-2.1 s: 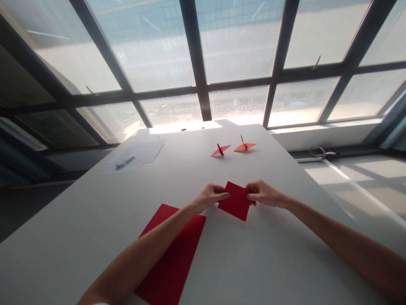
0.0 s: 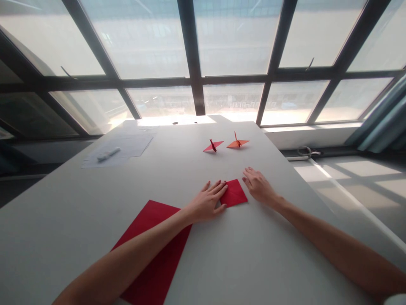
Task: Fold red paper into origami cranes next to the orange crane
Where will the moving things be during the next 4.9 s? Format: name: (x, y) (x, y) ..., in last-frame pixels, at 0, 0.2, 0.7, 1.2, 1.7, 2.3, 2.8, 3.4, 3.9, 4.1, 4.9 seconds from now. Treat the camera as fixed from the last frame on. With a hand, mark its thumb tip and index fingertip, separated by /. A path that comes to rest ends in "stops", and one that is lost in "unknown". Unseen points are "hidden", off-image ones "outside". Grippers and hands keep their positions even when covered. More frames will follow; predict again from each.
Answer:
small folded red paper square: (233, 193) (234, 195) (234, 198) (230, 200) stops
left hand: (226, 206)/(231, 185) (225, 208)/(232, 187) (223, 200)/(231, 196) (222, 199)/(227, 196) (221, 199)/(224, 189) (220, 198)/(223, 189) (219, 198)/(226, 188) stops
right hand: (243, 180)/(240, 173) (241, 183)/(238, 178) (239, 189)/(237, 188) (236, 195)/(233, 199) (235, 201)/(229, 201) stops

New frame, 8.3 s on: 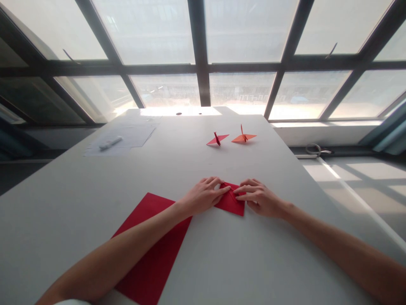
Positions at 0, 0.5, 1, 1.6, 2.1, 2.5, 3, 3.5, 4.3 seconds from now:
left hand: (223, 194)/(232, 189) (223, 195)/(233, 189) (221, 196)/(235, 190) (222, 197)/(234, 190) (221, 197)/(233, 190) (221, 196)/(234, 190) (221, 197)/(236, 191) (221, 197)/(236, 190) (219, 188)/(228, 179)
right hand: (246, 199)/(235, 202) (250, 198)/(235, 202) (251, 197)/(234, 197) (243, 206)/(231, 191) (244, 205)/(232, 193) (253, 211)/(242, 198) (239, 210)/(232, 200) (238, 206)/(232, 193) (241, 204)/(234, 196)

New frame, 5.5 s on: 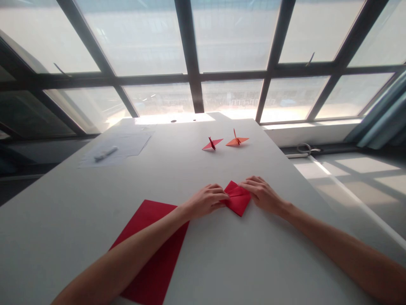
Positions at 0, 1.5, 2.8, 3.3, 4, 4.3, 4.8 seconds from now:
left hand: (227, 205)/(232, 202) (226, 197)/(231, 199) (224, 201)/(232, 192) (225, 203)/(232, 190) (225, 199)/(232, 191) (226, 201)/(234, 196) (222, 194)/(228, 192)
right hand: (249, 190)/(237, 188) (242, 194)/(243, 199) (242, 204)/(238, 205) (247, 197)/(240, 197) (244, 211)/(239, 209) (251, 185)/(246, 182) (243, 201)/(238, 199)

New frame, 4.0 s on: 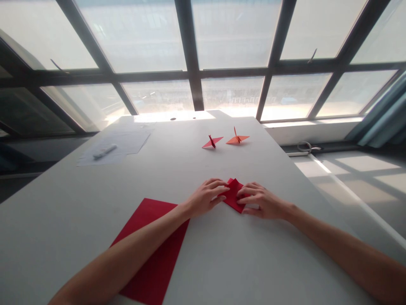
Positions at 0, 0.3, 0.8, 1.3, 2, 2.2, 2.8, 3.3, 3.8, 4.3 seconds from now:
small folded red paper square: (235, 195) (237, 196) (230, 197) (231, 197) (228, 201) stops
left hand: (225, 197)/(232, 189) (225, 200)/(234, 194) (222, 193)/(228, 191) (226, 197)/(226, 182) (226, 205)/(233, 197) (226, 203)/(231, 199) (223, 201)/(225, 203) (225, 208)/(222, 210) (224, 206)/(221, 207) (226, 207)/(224, 206)
right hand: (244, 210)/(239, 207) (251, 183)/(246, 180) (243, 199)/(238, 197) (242, 204)/(235, 198) (240, 205)/(239, 207) (237, 201)/(237, 205) (235, 196)/(235, 199) (237, 198)/(235, 199) (236, 195)/(232, 193) (236, 195)/(232, 194)

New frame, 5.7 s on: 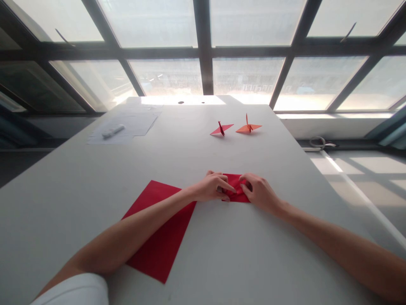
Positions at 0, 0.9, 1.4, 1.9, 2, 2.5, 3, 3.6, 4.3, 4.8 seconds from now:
right hand: (245, 185)/(240, 184) (244, 184)/(244, 184) (245, 183)/(243, 183) (245, 183)/(242, 183) (245, 183)/(242, 183) (244, 183)/(242, 183) (244, 183)/(243, 183) (244, 182)/(244, 180) (254, 182)/(248, 175) (256, 197)/(248, 189)

